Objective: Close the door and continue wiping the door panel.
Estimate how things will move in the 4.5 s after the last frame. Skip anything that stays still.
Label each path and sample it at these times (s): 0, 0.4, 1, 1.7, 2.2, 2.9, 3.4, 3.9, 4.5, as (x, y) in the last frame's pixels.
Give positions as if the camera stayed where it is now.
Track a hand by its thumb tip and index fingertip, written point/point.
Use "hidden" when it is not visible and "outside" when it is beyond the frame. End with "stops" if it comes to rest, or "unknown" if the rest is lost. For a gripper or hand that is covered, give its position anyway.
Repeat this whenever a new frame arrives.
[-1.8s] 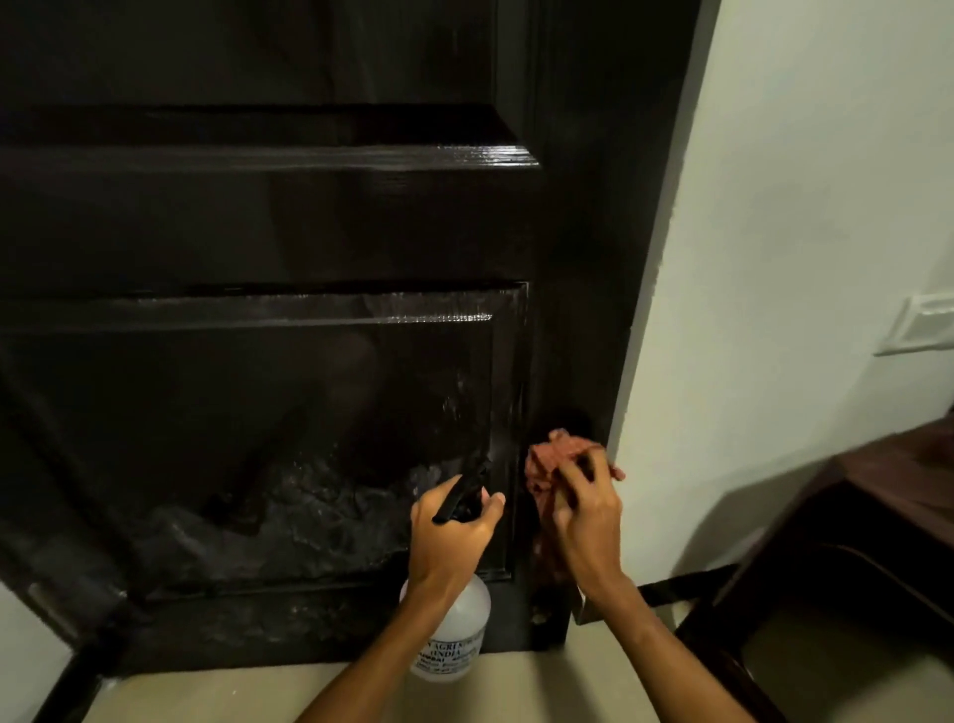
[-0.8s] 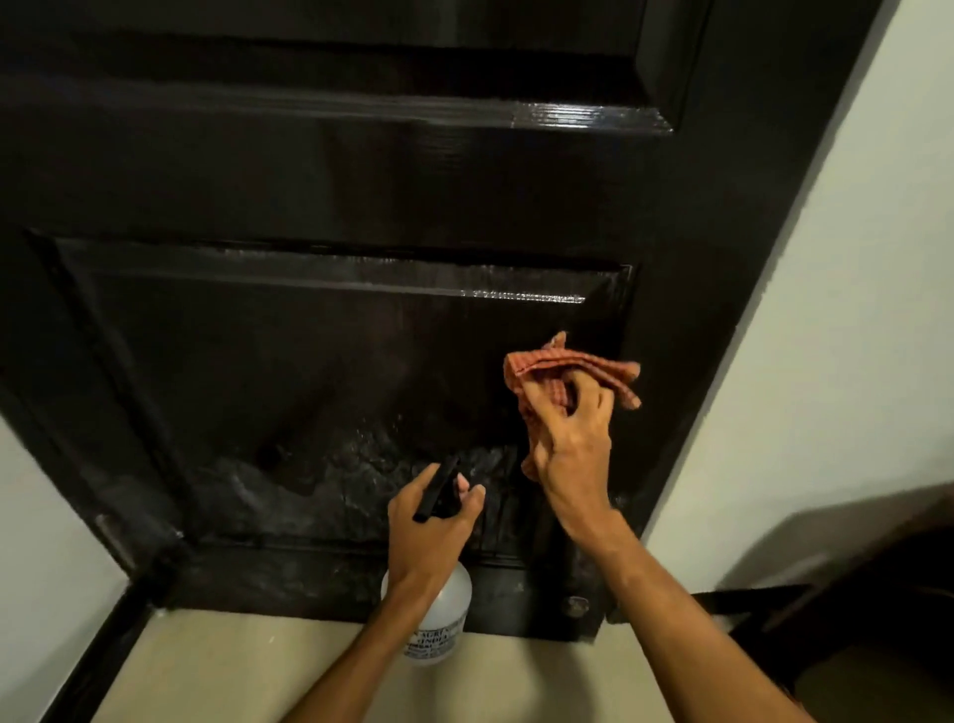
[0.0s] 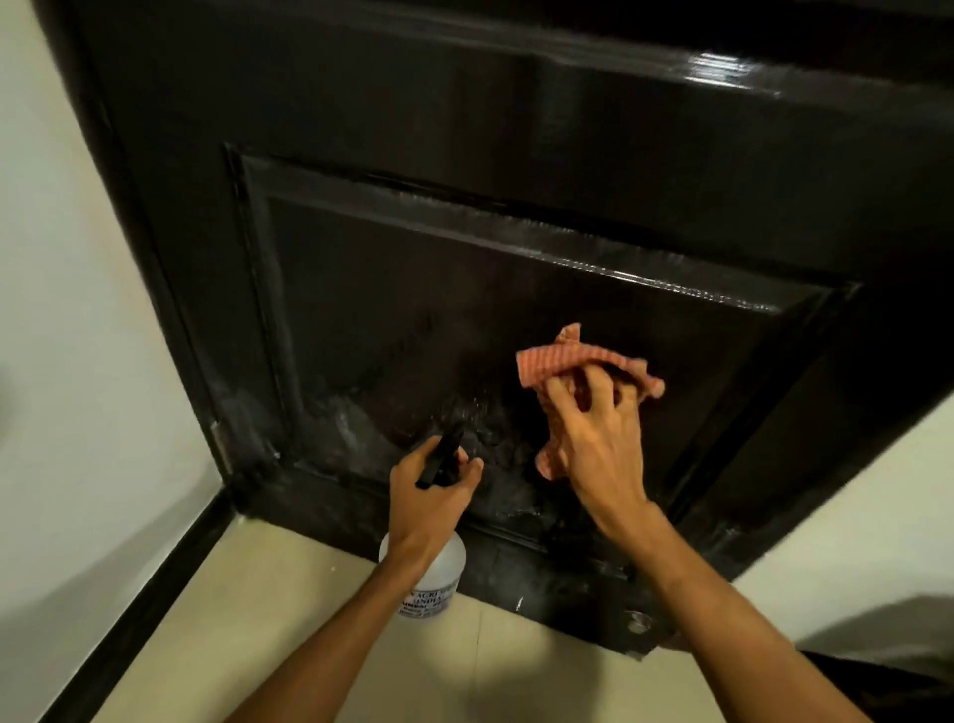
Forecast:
white spray bottle with black trigger: (426, 550) (377, 557) (290, 557) (202, 542) (175, 540) (165, 575) (232, 583) (437, 625) (568, 651)
red checked cloth: (578, 379) (486, 383) (349, 396) (268, 361) (210, 416) (248, 431) (396, 434) (639, 505) (681, 575)
left hand: (474, 461)/(468, 460) (422, 462)/(416, 463) (331, 459)/(320, 456) (239, 445)/(228, 443) (205, 453)/(190, 444) (199, 493)/(188, 494) (274, 490)/(265, 490) (489, 530)/(484, 530) (628, 564)/(624, 571)
right hand: (574, 421)/(560, 375) (506, 448)/(476, 382) (402, 450)/(361, 416) (309, 411)/(288, 383) (251, 456)/(212, 428) (277, 456)/(246, 428) (432, 493)/(406, 449) (647, 529)/(653, 488) (693, 590)/(707, 558)

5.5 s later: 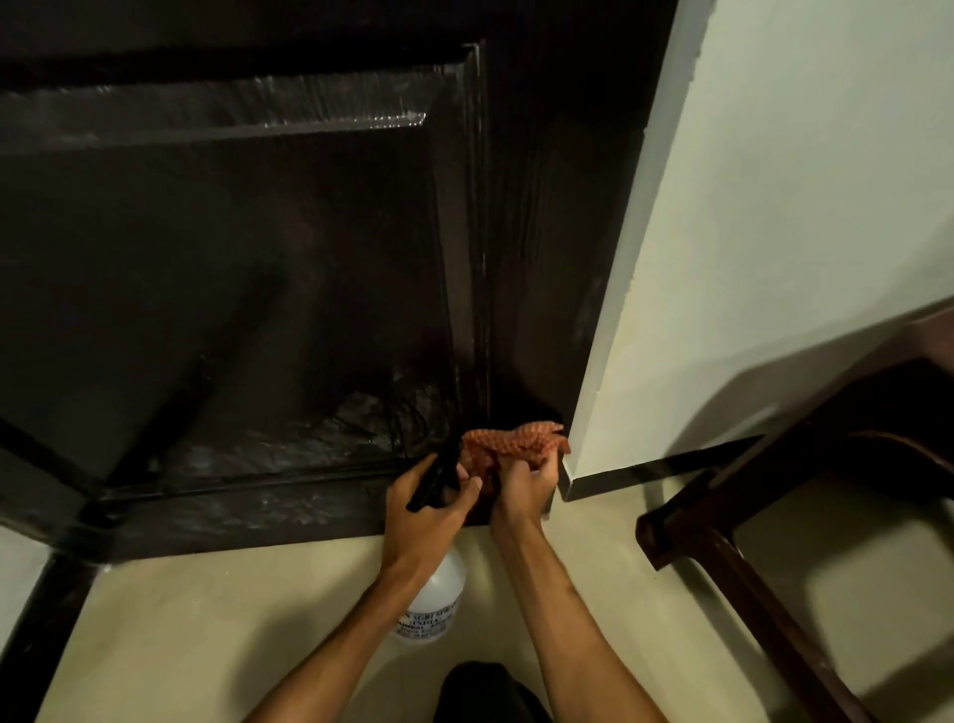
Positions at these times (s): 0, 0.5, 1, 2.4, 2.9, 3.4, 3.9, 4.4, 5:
white spray bottle with black trigger: (428, 574) (380, 581) (329, 602) (101, 653) (64, 680) (36, 697) (33, 711) (57, 704) (98, 691)
red checked cloth: (510, 449) (459, 393) (405, 438) (188, 486) (110, 489) (46, 529) (99, 565) (63, 544) (236, 554)
left hand: (475, 478)/(470, 479) (414, 477)/(407, 477) (360, 494)/(352, 496) (124, 546)/(111, 548) (82, 579)/(66, 583) (49, 596)/(27, 602) (42, 618)/(28, 628) (61, 619)/(48, 631) (105, 603)/(92, 607)
right hand: (509, 469)/(531, 434) (467, 399)/(468, 375) (414, 452)/(383, 429) (213, 501)/(201, 487) (157, 520)/(114, 497) (110, 560)/(37, 544) (136, 567)/(90, 573) (93, 548)/(60, 539) (260, 563)/(233, 565)

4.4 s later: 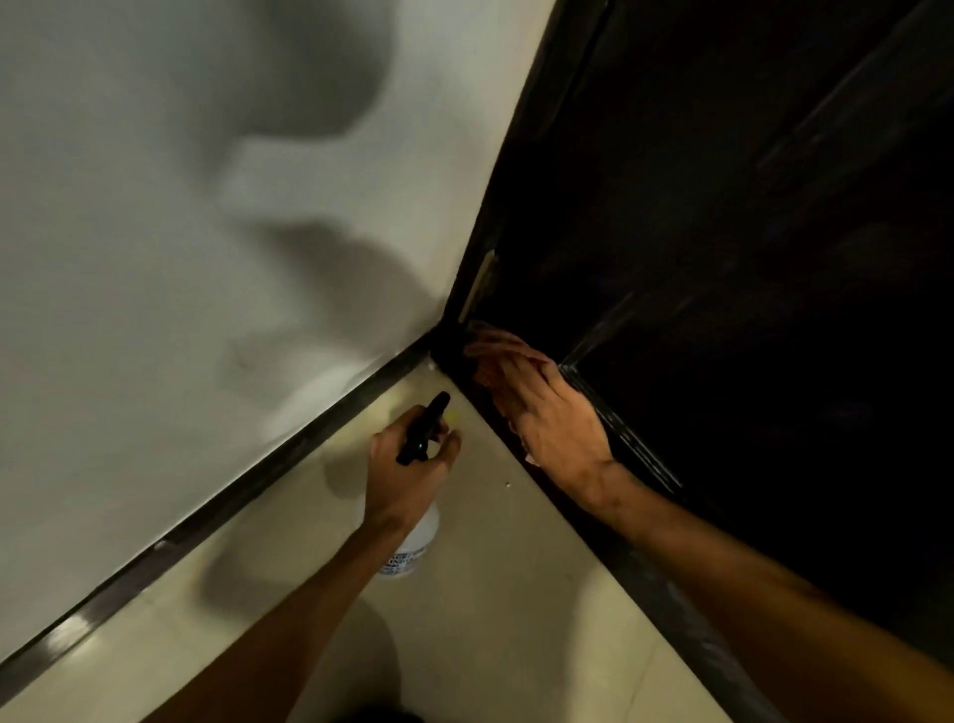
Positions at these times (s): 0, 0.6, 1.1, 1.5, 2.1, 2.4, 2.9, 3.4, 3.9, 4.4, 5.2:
white spray bottle with black trigger: (405, 516) (443, 555) (479, 585) (522, 611) (580, 689) (604, 716) outside outside outside outside outside
red checked cloth: (502, 365) (566, 506) (612, 514) (643, 538) (691, 634) outside (706, 621) (708, 664) outside outside outside
left hand: (453, 433)/(444, 439) (498, 470)/(491, 465) (542, 500)/(530, 501) (581, 529)/(576, 538) (640, 602)/(647, 591) (674, 638)/(678, 629) (735, 675)/(801, 687) (749, 700)/(829, 720) (775, 721)/outside outside outside
right hand: (521, 399)/(501, 356) (581, 546)/(553, 510) (632, 555)/(592, 522) (667, 595)/(638, 550) (721, 676)/(672, 633) outside/(767, 719) (730, 640)/(739, 619) (750, 674)/(747, 662) outside outside outside

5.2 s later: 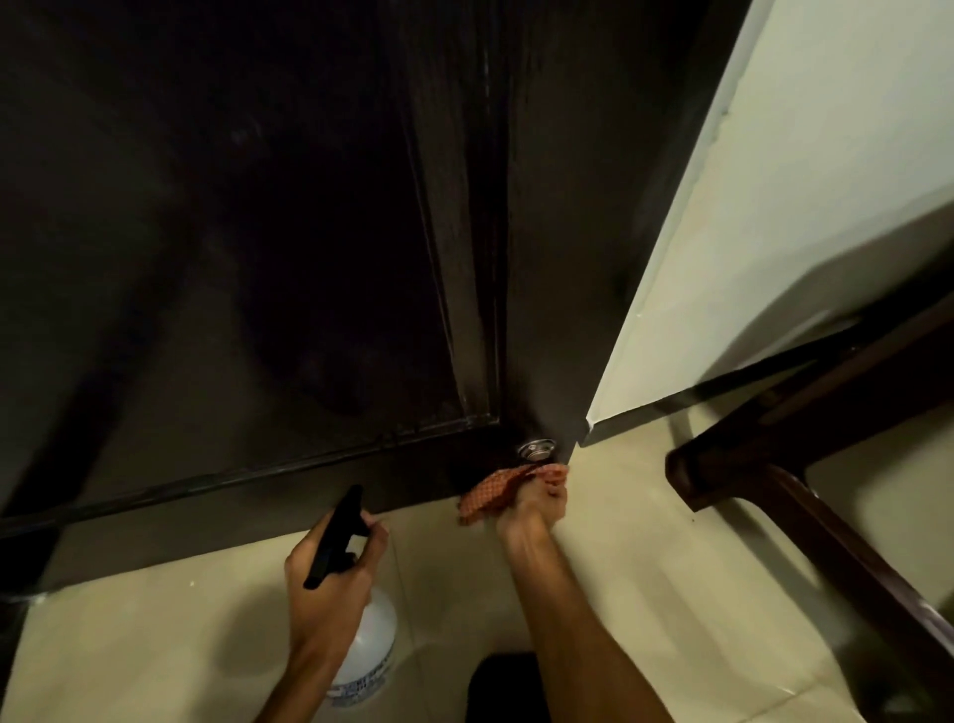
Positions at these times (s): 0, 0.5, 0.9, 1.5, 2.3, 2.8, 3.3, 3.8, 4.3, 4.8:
white spray bottle with black trigger: (355, 629) (385, 630) (375, 630) (362, 623) (360, 633) (243, 653) (108, 688) outside outside outside
red checked cloth: (508, 487) (556, 453) (533, 453) (487, 449) (508, 430) (391, 459) (214, 497) (17, 539) (16, 531) (177, 502)
left hand: (381, 526)/(378, 512) (411, 524)/(405, 525) (401, 520)/(398, 520) (395, 511)/(386, 516) (411, 504)/(397, 515) (292, 526)/(275, 533) (143, 555)/(123, 557) outside outside outside
right hand: (546, 481)/(543, 470) (551, 467)/(564, 438) (540, 453)/(567, 422) (506, 444)/(529, 423) (517, 426)/(543, 404) (395, 458)/(406, 440) (216, 506)/(207, 488) outside (70, 580)/(15, 543) (196, 552)/(170, 511)

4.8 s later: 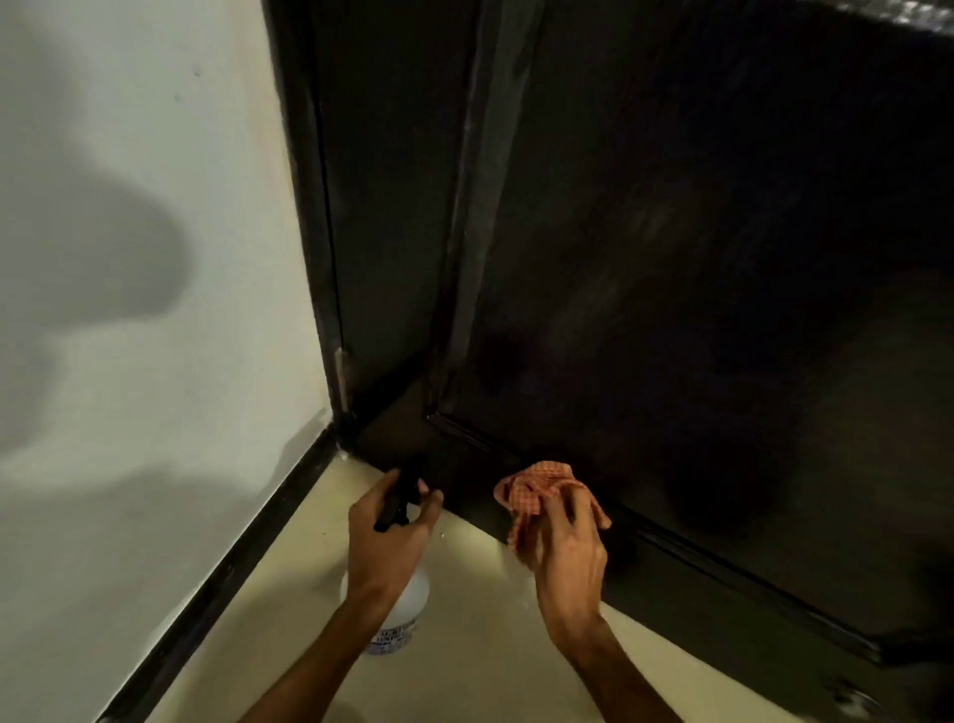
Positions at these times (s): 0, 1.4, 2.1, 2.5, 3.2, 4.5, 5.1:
white spray bottle with black trigger: (389, 587) outside outside outside outside outside outside
red checked cloth: (546, 496) outside (947, 637) outside outside outside outside
left hand: (435, 495)/(431, 489) (808, 672)/(821, 671) (924, 694)/(937, 691) outside outside outside outside
right hand: (531, 544)/(541, 500) outside (885, 657)/outside outside outside outside outside

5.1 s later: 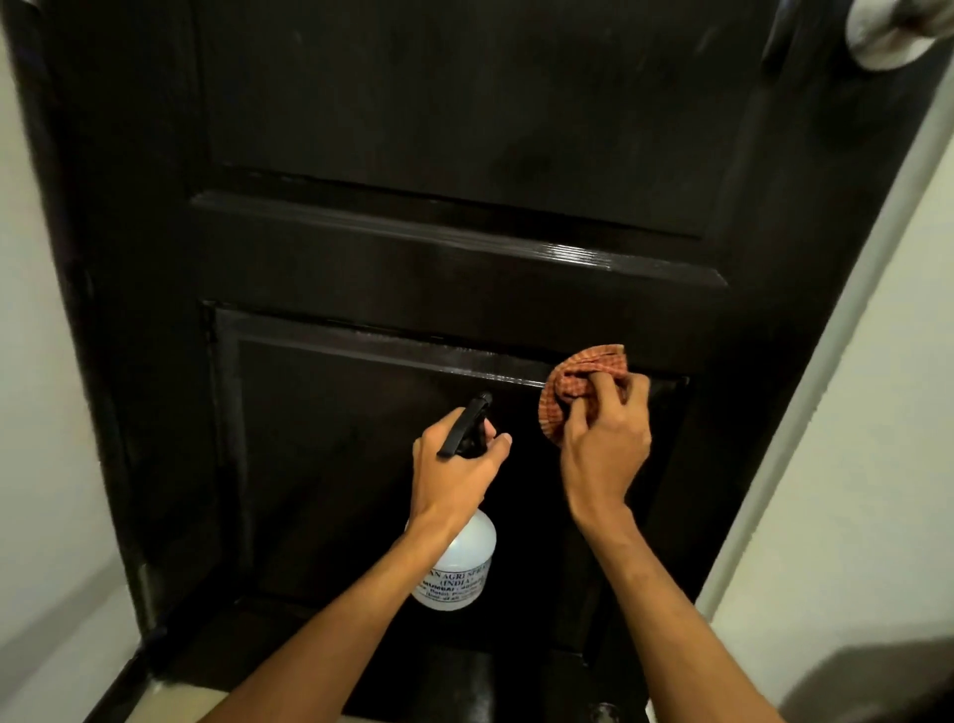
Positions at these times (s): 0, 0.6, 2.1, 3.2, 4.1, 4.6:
white spray bottle with black trigger: (453, 532) (205, 496) outside (53, 630) (32, 460) (136, 416)
red checked cloth: (581, 389) (284, 330) (213, 607) (111, 377) (105, 301) (391, 265)
left hand: (506, 437)/(494, 443) (253, 395)/(235, 400) (185, 673)/(173, 667) (106, 521)/(87, 528) (74, 335)/(49, 341) (193, 296)/(173, 304)
right hand: (582, 401)/(588, 380) (295, 345)/(297, 339) (244, 623)/(219, 603) (140, 376)/(128, 341) (123, 322)/(111, 274) (403, 339)/(420, 233)

